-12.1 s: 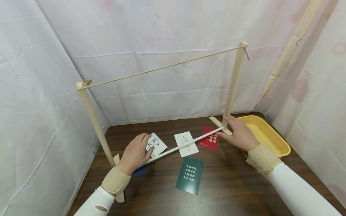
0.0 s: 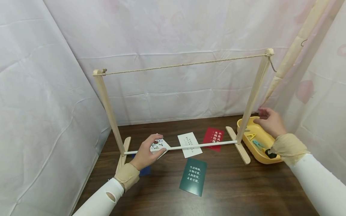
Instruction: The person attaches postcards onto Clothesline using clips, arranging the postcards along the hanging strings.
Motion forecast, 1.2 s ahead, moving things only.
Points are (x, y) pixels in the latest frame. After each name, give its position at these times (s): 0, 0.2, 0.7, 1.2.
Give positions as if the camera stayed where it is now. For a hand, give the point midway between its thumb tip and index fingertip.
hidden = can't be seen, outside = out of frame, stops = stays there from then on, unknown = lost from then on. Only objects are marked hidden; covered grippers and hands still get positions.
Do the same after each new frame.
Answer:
left hand: (163, 144) (168, 147) (180, 155) (188, 162)
right hand: (258, 115) (257, 117) (257, 124) (256, 131)

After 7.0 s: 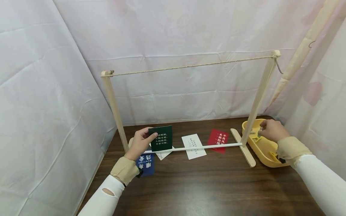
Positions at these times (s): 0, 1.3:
dark green postcard: (161, 138) (146, 130)
left hand: (157, 134) (138, 127)

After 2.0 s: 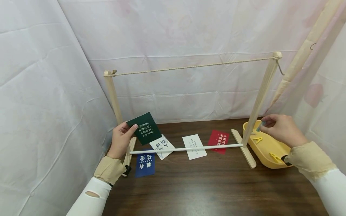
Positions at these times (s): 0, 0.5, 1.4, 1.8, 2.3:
teal clip: (259, 127) (258, 126) (247, 123) (241, 121) (234, 120)
right hand: (261, 125) (260, 125) (247, 123) (242, 122) (234, 120)

